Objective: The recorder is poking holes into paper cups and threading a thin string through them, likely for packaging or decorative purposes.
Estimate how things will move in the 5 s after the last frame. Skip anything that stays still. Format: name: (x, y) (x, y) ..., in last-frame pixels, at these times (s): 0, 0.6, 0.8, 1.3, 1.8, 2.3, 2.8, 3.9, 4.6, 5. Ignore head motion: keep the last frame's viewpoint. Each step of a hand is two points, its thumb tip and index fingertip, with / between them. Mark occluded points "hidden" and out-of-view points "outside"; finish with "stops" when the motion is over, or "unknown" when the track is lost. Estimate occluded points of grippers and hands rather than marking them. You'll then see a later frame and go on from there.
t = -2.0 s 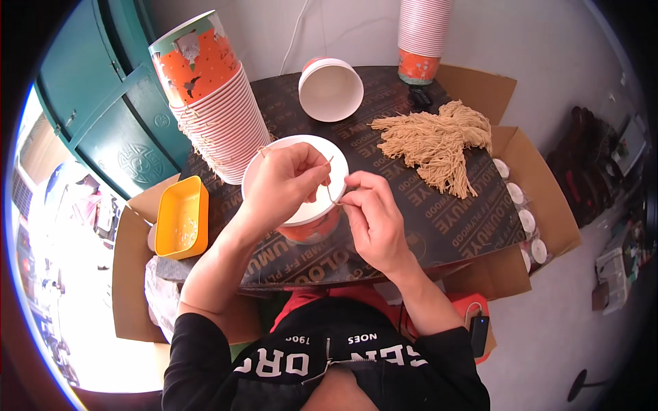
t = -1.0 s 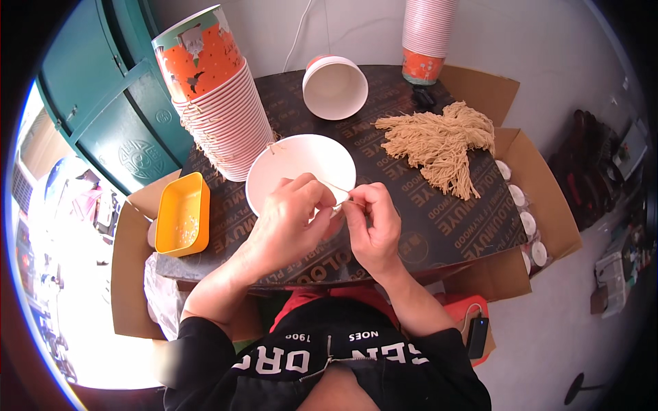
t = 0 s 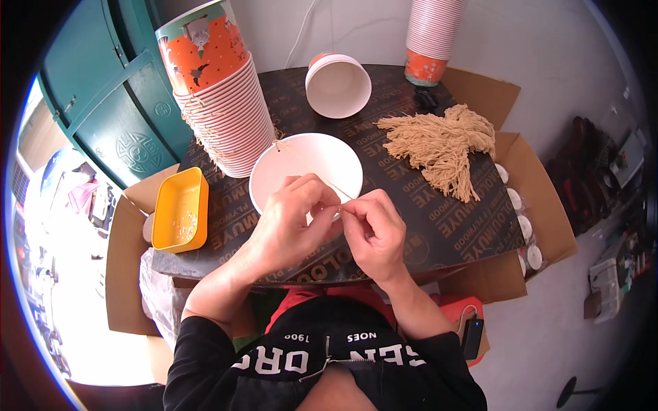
orange paper cup with white inside: (307, 183) (310, 181) (314, 181) (316, 182) (319, 179) (321, 182) (172, 196) (180, 24) (195, 39) (203, 41)
thin tan string: (341, 190) (337, 193) (351, 185) (359, 186) (365, 175) (362, 193) (124, 233) (195, 54) hidden hidden
left hand: (331, 213)/(329, 208) (332, 217)/(332, 213) (332, 217)/(328, 213) (326, 217)/(322, 218) (330, 222)/(326, 222) (279, 181)/(266, 201) (125, 140)/(122, 141) (256, 28)/(255, 28) (233, 16)/outside (287, 89)/(283, 80)
right hand: (345, 213)/(345, 208) (349, 209)/(344, 213) (359, 203)/(361, 201) (360, 203)/(373, 208) (369, 198)/(379, 207) (353, 228)/(359, 229) (417, 209)/(409, 203) (406, 218)/(395, 222) (392, 193)/(389, 198) (379, 189)/(378, 195)

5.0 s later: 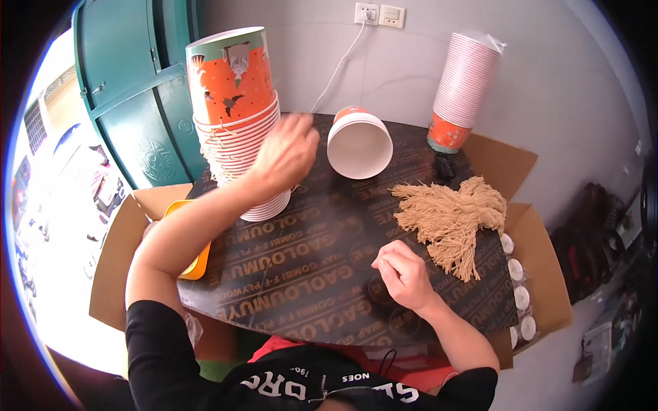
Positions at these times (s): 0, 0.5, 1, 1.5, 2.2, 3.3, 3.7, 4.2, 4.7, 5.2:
orange paper cup with white inside: (360, 149) (362, 150) (352, 179) (347, 180) (347, 179) (335, 254) (327, 265) (327, 254) (333, 256) (337, 247)
short stack of orange paper cups: (358, 140) (361, 141) (352, 163) (345, 164) (347, 137) (388, 161) stops
left hand: (309, 144)/(306, 134) (331, 140)/(321, 129) (313, 171)/(317, 153) (314, 187)/(305, 188) (303, 189)/(312, 179) (332, 306)/(313, 221) (345, 310)/(344, 244) (333, 302)/(326, 296) (317, 297)/(316, 296) (205, 241)/(202, 238)
right hand: (382, 262)/(380, 267) (380, 268)/(380, 272) (382, 264)/(381, 269) (383, 207)/(392, 193) (379, 188)/(382, 169) (380, 256)/(380, 245) (357, 296)/(349, 285) (340, 301)/(340, 291) (320, 307)/(327, 305) (348, 295)/(345, 292)

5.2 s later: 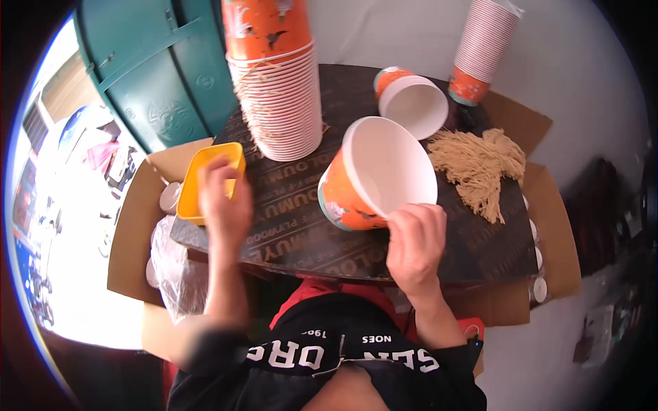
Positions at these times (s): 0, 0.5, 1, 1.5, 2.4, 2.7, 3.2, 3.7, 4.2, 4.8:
orange paper cup with white inside: (376, 175) (364, 180) (363, 180) (363, 180) (363, 180) (363, 180) (365, 182) (341, 190) stops
thin tan string: hidden hidden hidden (491, 186) (440, 234) (433, 239) (434, 241) (437, 237) stops
left hand: (236, 182)/(233, 178) (179, 186)/(180, 187) (181, 185)/(184, 178) (220, 194)/(224, 185) (373, 280)/(371, 253) (357, 269)/(356, 265) (324, 205)/(327, 192) (338, 228)/(336, 215) unknown
right hand: (390, 222)/(389, 216) (398, 222)/(402, 205) (492, 206)/(494, 205) (490, 179)/(491, 176) (396, 257)/(394, 256) (382, 266)/(373, 250) (373, 252)/(374, 253) (389, 241)/(392, 241) (386, 230)/(390, 232) (381, 220)/(382, 219)

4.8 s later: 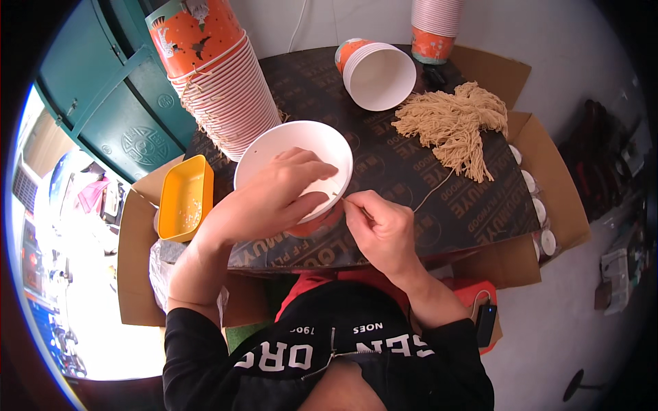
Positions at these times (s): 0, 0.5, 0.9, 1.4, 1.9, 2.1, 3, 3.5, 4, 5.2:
orange paper cup with white inside: (296, 177) (298, 178) (298, 178) (301, 177) (301, 177) (301, 177) (303, 172) (303, 169) (307, 166) (309, 168)
thin tan string: (417, 208) (417, 208) (415, 211) (371, 185) (362, 174) (363, 175) (359, 179) (358, 179) (354, 183) (362, 184)
left hand: (316, 199)/(331, 175) (325, 192)/(326, 191) (331, 186)/(331, 193) (347, 186)/(348, 187) (348, 188)/(344, 194) (348, 186)/(346, 192) (338, 184)/(335, 177) (341, 182)/(338, 174) (342, 182)/(340, 174) (329, 168)/(326, 170)
right hand: (350, 202)/(350, 201) (350, 201)/(350, 197) (349, 200)/(350, 197) (388, 183)/(377, 178) (374, 187)/(367, 177) (362, 191)/(360, 180) (358, 181)/(350, 167) (353, 180)/(344, 169) (362, 179)/(356, 178) (368, 207)/(361, 205)

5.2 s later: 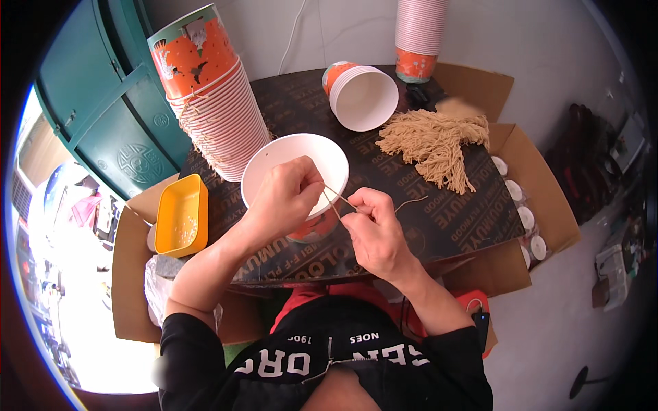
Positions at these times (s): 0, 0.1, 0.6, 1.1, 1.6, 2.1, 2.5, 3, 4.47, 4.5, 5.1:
thin tan string: (347, 200) (346, 200) (346, 196) (344, 202) (343, 206) (340, 202) (340, 204) (345, 205) (371, 202) (374, 201) (376, 187)
left hand: (316, 186)/(313, 188) (318, 189)/(316, 188) (326, 207)/(325, 200) (325, 201)/(322, 199) (324, 198)/(320, 199) (324, 205)/(323, 204) (323, 201)/(322, 200) (330, 207)/(323, 203) (271, 179)/(284, 180) (258, 173)/(278, 171) (297, 226)/(297, 222)
right hand: (353, 221)/(347, 220) (351, 215)/(348, 212) (340, 197)/(343, 196) (349, 197)/(347, 194) (344, 210)/(347, 206) (335, 199)/(339, 198) (335, 206)/(335, 204) (342, 202)/(334, 206) (378, 204)/(376, 208) (383, 201)/(380, 205) (410, 209)/(392, 203)

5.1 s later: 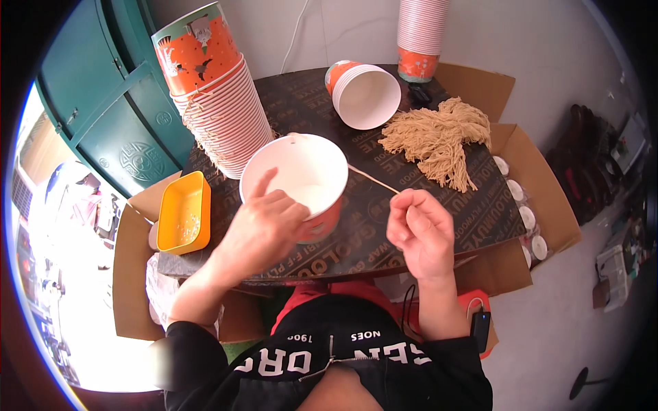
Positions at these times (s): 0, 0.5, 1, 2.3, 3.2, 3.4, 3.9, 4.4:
thin tan string: (380, 184) (361, 179) (350, 177) (342, 168) (342, 169) (335, 172) (330, 174) (312, 171)
left hand: (301, 223)/(301, 218) (361, 263)/(356, 232) (334, 264)/(332, 268) (281, 226)/(279, 232) (329, 213)/(326, 214) (334, 215)/(330, 216) (340, 211)/(334, 209) (353, 207)/(350, 206)
right hand: (414, 206)/(396, 200) (413, 191)/(393, 190) (355, 241)/(348, 224) (333, 221)/(341, 230) (338, 218)/(342, 222) (343, 221)/(348, 224) (348, 224)/(351, 224) (354, 218)/(360, 218)

